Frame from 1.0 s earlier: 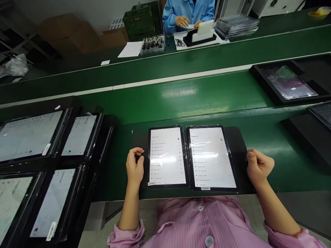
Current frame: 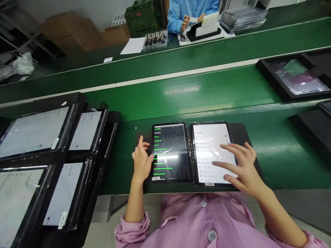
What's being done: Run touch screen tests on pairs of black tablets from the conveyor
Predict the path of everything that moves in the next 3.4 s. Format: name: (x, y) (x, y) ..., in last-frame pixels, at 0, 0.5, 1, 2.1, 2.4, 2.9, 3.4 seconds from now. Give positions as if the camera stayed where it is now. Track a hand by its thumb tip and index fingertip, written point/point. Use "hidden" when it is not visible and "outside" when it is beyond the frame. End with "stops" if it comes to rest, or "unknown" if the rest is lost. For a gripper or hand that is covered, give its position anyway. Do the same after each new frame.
left hand: (150, 154)/(141, 136) (154, 154)/(144, 136) (148, 157)/(155, 144) (180, 136)/(184, 121) (184, 139)/(189, 123) (182, 139)/(183, 124) (174, 130)/(172, 125)
right hand: (220, 176)/(212, 165) (211, 176)/(206, 161) (216, 175)/(211, 159) (210, 162)/(208, 149) (219, 132)/(214, 123) (221, 127)/(211, 126) (226, 124)/(212, 125)

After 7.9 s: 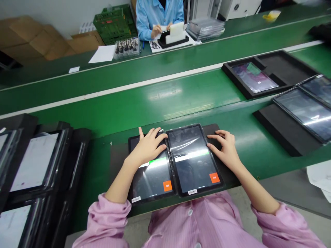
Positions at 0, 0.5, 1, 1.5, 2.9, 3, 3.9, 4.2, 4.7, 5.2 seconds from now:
left hand: (165, 144)/(166, 139) (168, 147)/(168, 147) (163, 145)/(167, 144) (164, 145)/(166, 144) (153, 136)/(157, 133) (153, 136)/(157, 132) (125, 123)/(132, 129) (130, 126)/(131, 135) (108, 184)/(104, 176) (129, 181)/(118, 166)
right hand: (208, 144)/(207, 138) (208, 145)/(208, 143) (208, 144)/(208, 141) (206, 143)/(207, 136) (206, 143)/(209, 132) (206, 143)/(209, 132) (206, 143)/(208, 132) (206, 143)/(209, 133) (228, 157)/(228, 149) (202, 187)/(194, 167)

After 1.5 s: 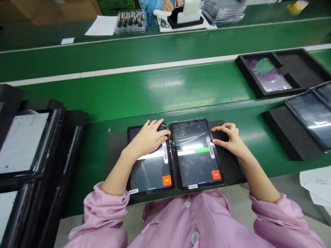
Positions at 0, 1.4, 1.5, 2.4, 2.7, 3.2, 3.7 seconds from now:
left hand: (166, 136)/(168, 136) (155, 126)/(159, 124) (155, 126)/(159, 122) (126, 108)/(133, 116) (130, 113)/(130, 123) (104, 172)/(99, 163) (127, 170)/(115, 154)
right hand: (210, 139)/(211, 132) (210, 139)/(213, 128) (210, 139)/(213, 128) (209, 139)/(213, 128) (210, 139)/(213, 129) (231, 155)/(231, 147) (203, 183)/(196, 162)

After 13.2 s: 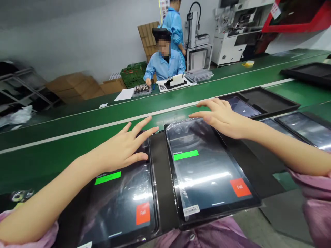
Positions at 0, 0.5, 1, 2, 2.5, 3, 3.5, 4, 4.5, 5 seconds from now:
black tablet in plastic film: (122, 193) (122, 193) (122, 193) (115, 188) (113, 185) (120, 164) (125, 150) (120, 195) stops
black tablet in plastic film: (207, 167) (207, 167) (207, 167) (207, 167) (206, 169) (202, 163) (200, 163) (208, 170) stops
left hand: (151, 157)/(157, 129) (139, 143)/(145, 123) (123, 133)/(130, 139) unknown
right hand: (203, 117)/(189, 119) (195, 116)/(190, 120) (203, 107)/(196, 119) (199, 108)/(197, 122) (190, 112)/(195, 119) (188, 118)/(194, 115) (194, 129)/(195, 118) (217, 140)/(216, 132) (220, 140)/(217, 132) (221, 139)/(216, 131)

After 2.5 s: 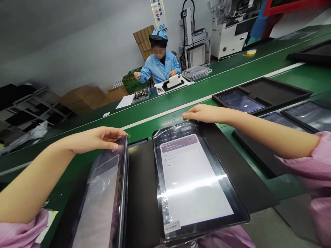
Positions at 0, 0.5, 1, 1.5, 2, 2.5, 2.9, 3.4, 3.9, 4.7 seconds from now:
black tablet in plastic film: (101, 200) (111, 177) (118, 161) (109, 208) stops
black tablet in plastic film: (194, 179) (189, 173) (188, 172) (195, 180) stops
right hand: (178, 118)/(187, 123) (177, 124)/(183, 120) (183, 135)/(184, 123) (209, 144)/(209, 136) (212, 145)/(210, 135) (212, 144)/(209, 135) (208, 174)/(195, 159) (225, 164)/(205, 148) (222, 166)/(205, 148) (201, 145)/(193, 140)

